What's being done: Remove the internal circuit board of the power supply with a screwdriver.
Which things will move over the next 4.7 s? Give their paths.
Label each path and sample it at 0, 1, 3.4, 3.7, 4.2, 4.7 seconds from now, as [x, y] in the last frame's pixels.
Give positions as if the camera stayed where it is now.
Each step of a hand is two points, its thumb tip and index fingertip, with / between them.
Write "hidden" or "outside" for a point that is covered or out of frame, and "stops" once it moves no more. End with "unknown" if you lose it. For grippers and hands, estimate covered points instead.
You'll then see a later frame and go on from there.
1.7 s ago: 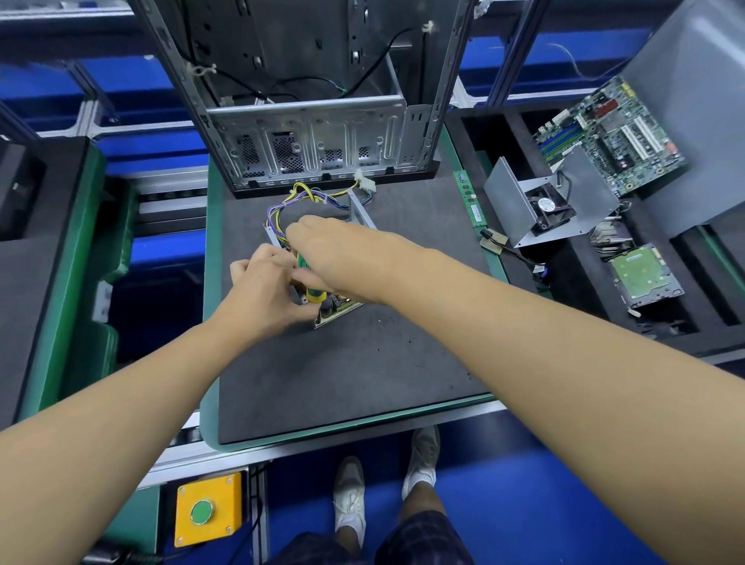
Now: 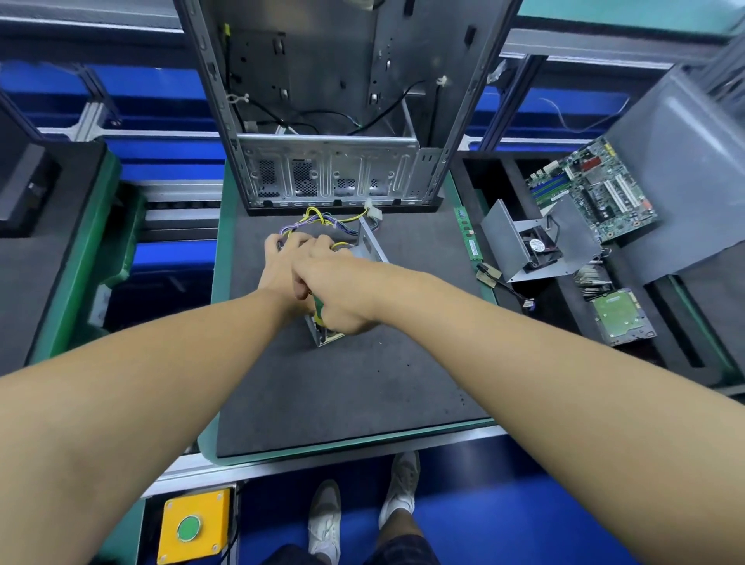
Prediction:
left hand: [320, 307]/[332, 270] [316, 284]/[329, 250] [336, 296]/[339, 246] [330, 291]/[348, 245] [332, 290]/[339, 245] [330, 294]/[339, 231]
right hand: [327, 295]/[304, 249] [328, 287]/[318, 260] [327, 291]/[313, 264] [309, 285]/[316, 250] [343, 292]/[329, 280] [326, 293]/[317, 268]

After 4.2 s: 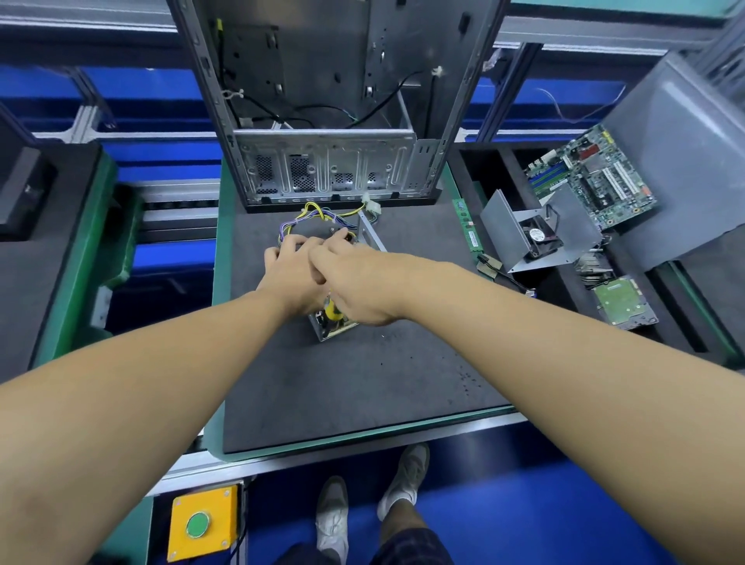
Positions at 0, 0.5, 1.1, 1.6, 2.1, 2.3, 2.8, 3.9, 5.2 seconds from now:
green and yellow screwdriver: [333, 311] [333, 313] [397, 301] [408, 300] [420, 299] [403, 297] hidden [426, 346] [530, 291]
power supply circuit board with wires: [335, 291] [335, 291] [349, 287] [364, 274] [380, 247] [378, 260] [368, 279] [377, 292] [443, 216]
gray metal power supply housing: [343, 288] [343, 288] [363, 278] [373, 277] [366, 295] [361, 305] [360, 310] [360, 310] [439, 273]
left hand: [333, 284]/[339, 239] [332, 288]/[339, 225] [347, 291]/[329, 254] [362, 268]/[348, 229] [376, 229]/[360, 227] [382, 244]/[368, 241] [387, 264]/[370, 274] [394, 268]/[365, 248] [429, 190]/[396, 193]
right hand: [345, 284]/[330, 273] [328, 286]/[318, 262] [397, 269]/[397, 259] [405, 268]/[410, 269] [398, 301]/[395, 270] [389, 286]/[384, 276] [385, 296]/[387, 298] [411, 291]/[417, 296] [535, 234]/[536, 253]

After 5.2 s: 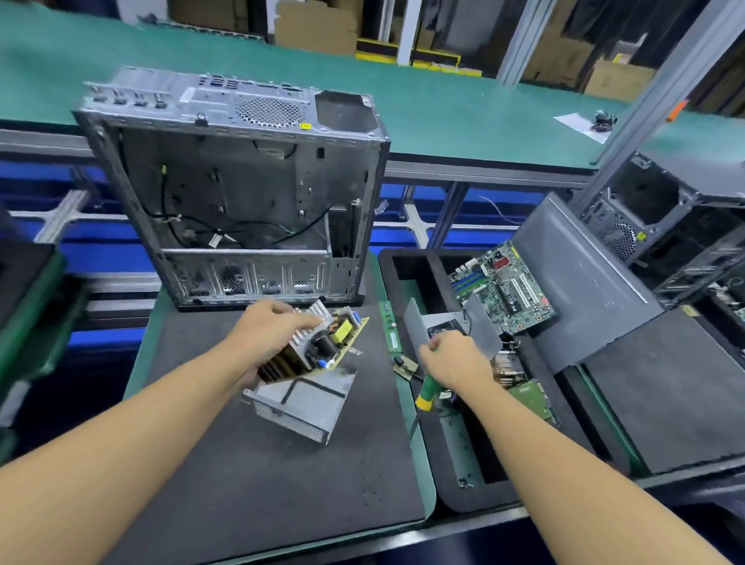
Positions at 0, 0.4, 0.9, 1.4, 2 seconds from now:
green and yellow screwdriver: [425, 402] [372, 413] [375, 412] [375, 416] [249, 366]
power supply circuit board with wires: [315, 344] [279, 360] [320, 367] [309, 392] [257, 408]
gray metal power supply housing: [305, 397] [298, 395] [334, 374] [327, 384] [277, 404]
left hand: [320, 313]/[297, 311] [289, 340]/[259, 314] [325, 356]/[293, 341] [309, 396]/[294, 359] [174, 373]/[182, 356]
right hand: [428, 347]/[430, 364] [360, 359]/[362, 337] [365, 358]/[367, 342] [354, 375]/[354, 380] [250, 310]/[265, 331]

